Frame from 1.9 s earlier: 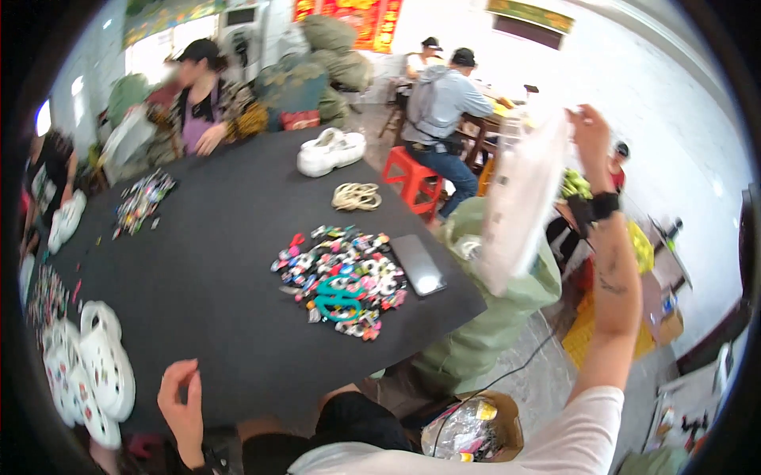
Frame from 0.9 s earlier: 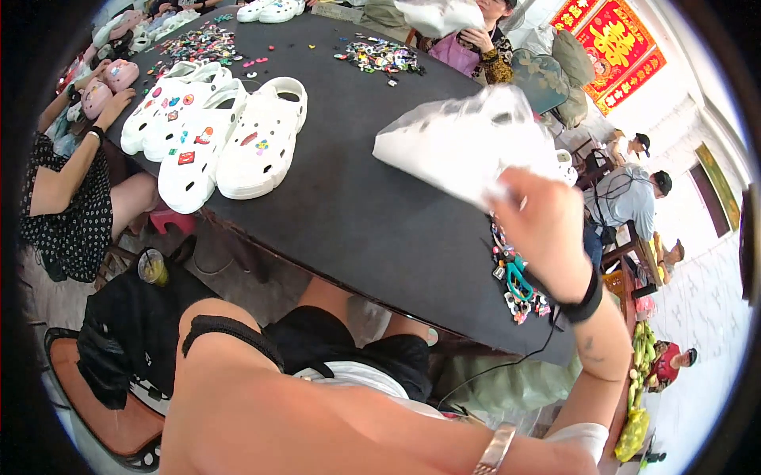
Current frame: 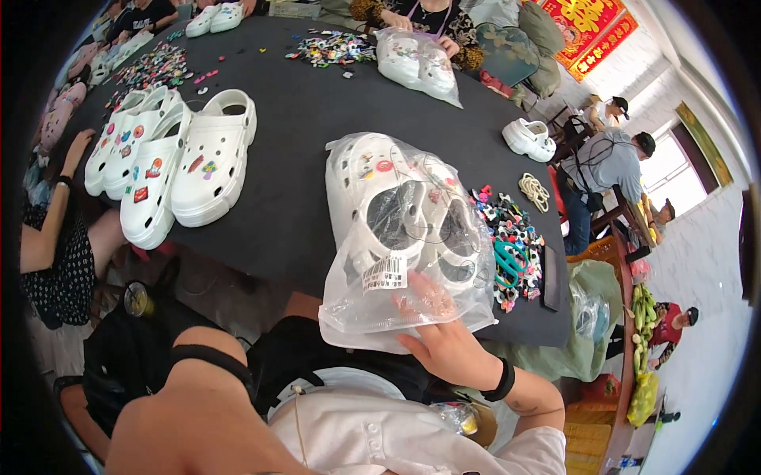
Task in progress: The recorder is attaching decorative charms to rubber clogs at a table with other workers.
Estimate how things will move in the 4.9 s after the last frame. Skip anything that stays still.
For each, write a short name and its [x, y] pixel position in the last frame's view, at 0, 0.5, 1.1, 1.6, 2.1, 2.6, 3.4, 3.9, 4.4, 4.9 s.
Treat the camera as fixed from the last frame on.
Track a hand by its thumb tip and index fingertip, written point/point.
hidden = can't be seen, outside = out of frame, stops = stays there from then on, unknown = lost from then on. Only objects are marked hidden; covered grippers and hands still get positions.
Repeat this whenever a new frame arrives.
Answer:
clear plastic bag: [404, 243] [408, 244] [395, 251] [363, 212] [393, 220] [364, 219] [352, 221] stops
white clog with red and pink charms: [375, 208] [375, 204] [370, 221] [428, 324] [587, 320] [500, 234] [344, 237] stops
white clog with palm tree charm: [449, 226] [448, 215] [443, 224] [489, 289] [514, 277] [538, 264] [420, 252] stops
right hand: [399, 342]/[391, 298] [396, 286]/[413, 230] [426, 284]/[414, 263] [502, 366]/[502, 359] [579, 374]/[605, 364] [506, 318]/[540, 301] [433, 408]/[432, 407] [410, 414]/[409, 413] [425, 400]/[424, 398] [502, 273]/[509, 256]

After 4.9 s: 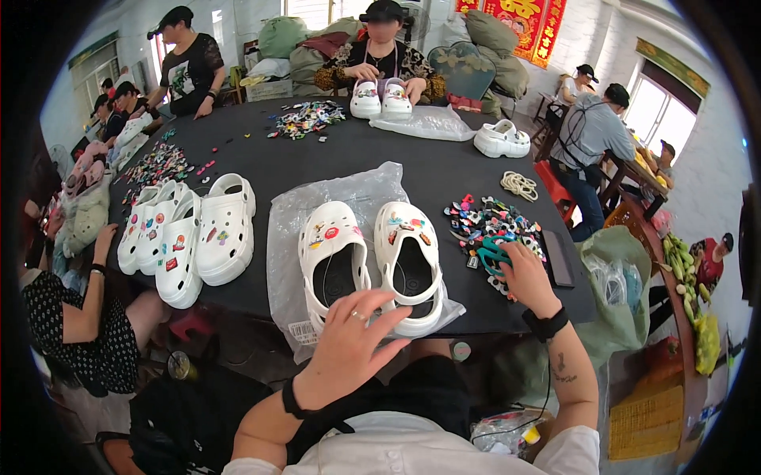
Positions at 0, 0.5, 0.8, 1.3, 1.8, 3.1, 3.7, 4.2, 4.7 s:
teal-handled scissors: [491, 253] [522, 270] [474, 347] [449, 384] [436, 383] [477, 301] stops
thin clear plastic string: [328, 275] [329, 277] [388, 341] [390, 359] [389, 367] hidden hidden hidden hidden
left hand: [398, 346]/[401, 315] [375, 331]/[374, 313] [376, 354]/[377, 339] [365, 381]/[364, 370] [364, 389]/[366, 378] [140, 389]/[143, 375] [392, 421]/[410, 412] [405, 413]/[416, 407] [377, 394]/[392, 386]
right hand: [503, 268]/[504, 250] [517, 289]/[524, 260] [485, 382]/[472, 337] [483, 414]/[434, 371] [441, 411]/[419, 369] [480, 314]/[484, 300] [411, 406]/[397, 381] [441, 403]/[428, 397] [490, 459]/[490, 463]

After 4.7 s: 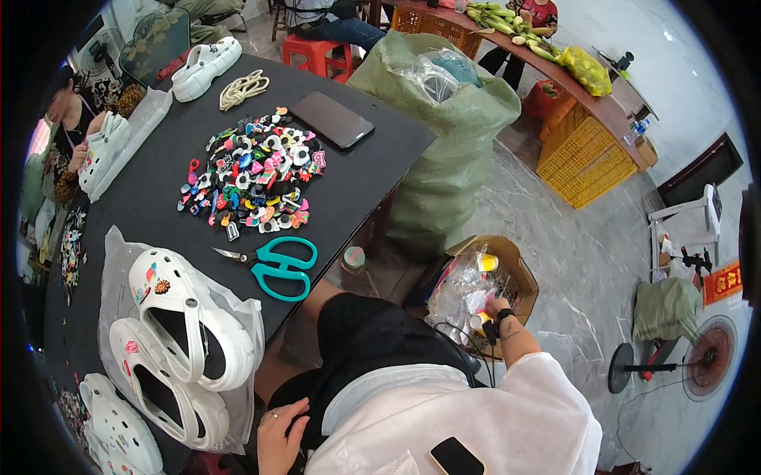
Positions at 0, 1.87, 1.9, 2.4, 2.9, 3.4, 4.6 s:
white clog with red and pink charms: [164, 389] [167, 391] [167, 391] [158, 383] [141, 373] [178, 363] [175, 348]
white clog with palm tree charm: [190, 318] [190, 318] [190, 318] [187, 318] [182, 337] [165, 420] [154, 400]
left hand: [305, 418]/[307, 400] [143, 372]/[151, 387] [146, 370]/[153, 388] [173, 340]/[178, 364] [161, 346]/[164, 361] [142, 366]/[150, 356] [199, 411]/[183, 406]
right hand: [479, 305]/[483, 308] [381, 284]/[374, 276] [368, 288]/[359, 278] [261, 345]/[230, 344] [271, 334]/[256, 324] [275, 329]/[252, 322] [230, 344]/[241, 314]

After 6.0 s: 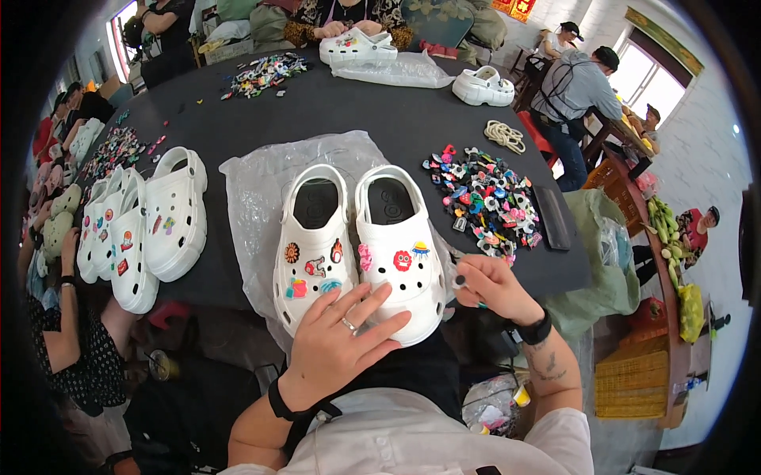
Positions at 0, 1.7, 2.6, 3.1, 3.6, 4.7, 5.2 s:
white clog with palm tree charm: [315, 249] [300, 267] [302, 265] [303, 263] [305, 258] [313, 257] [312, 259]
left hand: [393, 345]/[406, 316] [306, 294]/[306, 282] [328, 287]/[299, 268] [309, 290]/[301, 285] [294, 287]/[285, 290] [310, 271]/[299, 281] [296, 285]/[296, 294]
right hand: [460, 263]/[460, 283] [367, 342]/[338, 302] [370, 337]/[339, 304] [369, 340]/[338, 308] [360, 347]/[333, 308] [357, 347]/[332, 311] [357, 348]/[327, 317]

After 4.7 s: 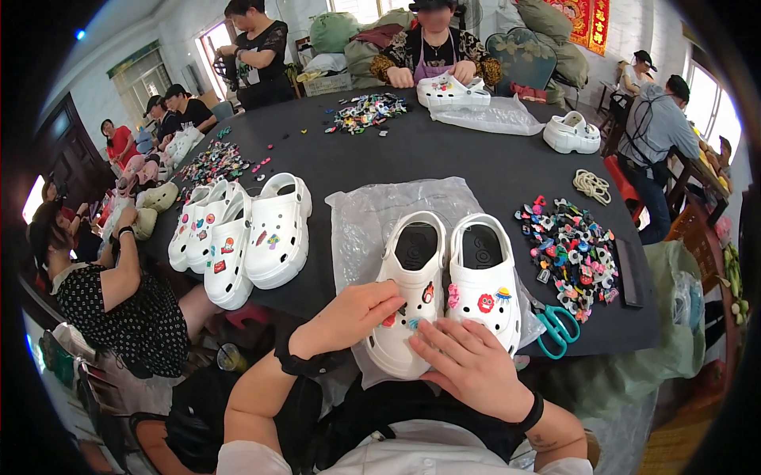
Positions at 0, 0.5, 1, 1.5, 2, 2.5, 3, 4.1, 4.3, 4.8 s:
left hand: [401, 303]/[389, 310] [386, 313]/[384, 321] [373, 302]/[379, 313] [432, 314]/[397, 305] [410, 314]/[398, 308] [400, 306]/[389, 312] [413, 301]/[401, 303] [405, 283]/[393, 281] [401, 283]/[395, 283] [388, 274]/[386, 286]

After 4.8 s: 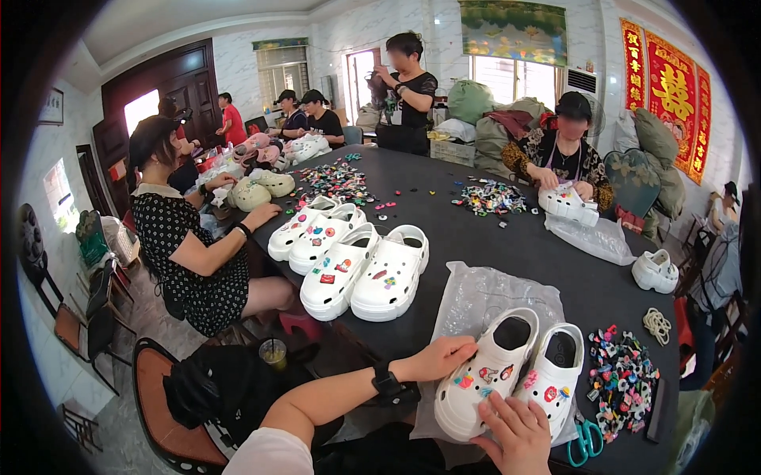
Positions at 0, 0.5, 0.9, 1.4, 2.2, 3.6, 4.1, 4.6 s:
clear plastic bag: [487, 318] [487, 318] [487, 318] [487, 328] [451, 335] [501, 423] [498, 398] [488, 433]
white clog with red and pink charms: [551, 378] [551, 378] [551, 378] [538, 397] [577, 402] [546, 381] stops
white clog with palm tree charm: [489, 370] [488, 375] [488, 375] [487, 376] [537, 371] [495, 357] stops
left hand: [474, 349]/[466, 358] [468, 358]/[466, 357] [451, 361]/[459, 349] [452, 362]/[460, 355] [408, 351]/[409, 345] [445, 433]/[460, 394] [482, 459]/[477, 358] [483, 459]/[492, 430]
right hand: [482, 439]/[485, 405] [495, 460]/[510, 413] [526, 390]/[539, 341] [510, 389]/[519, 365] [567, 385]/[575, 362] [536, 424]/[525, 398] [516, 442]/[504, 422] [483, 466]/[501, 414]

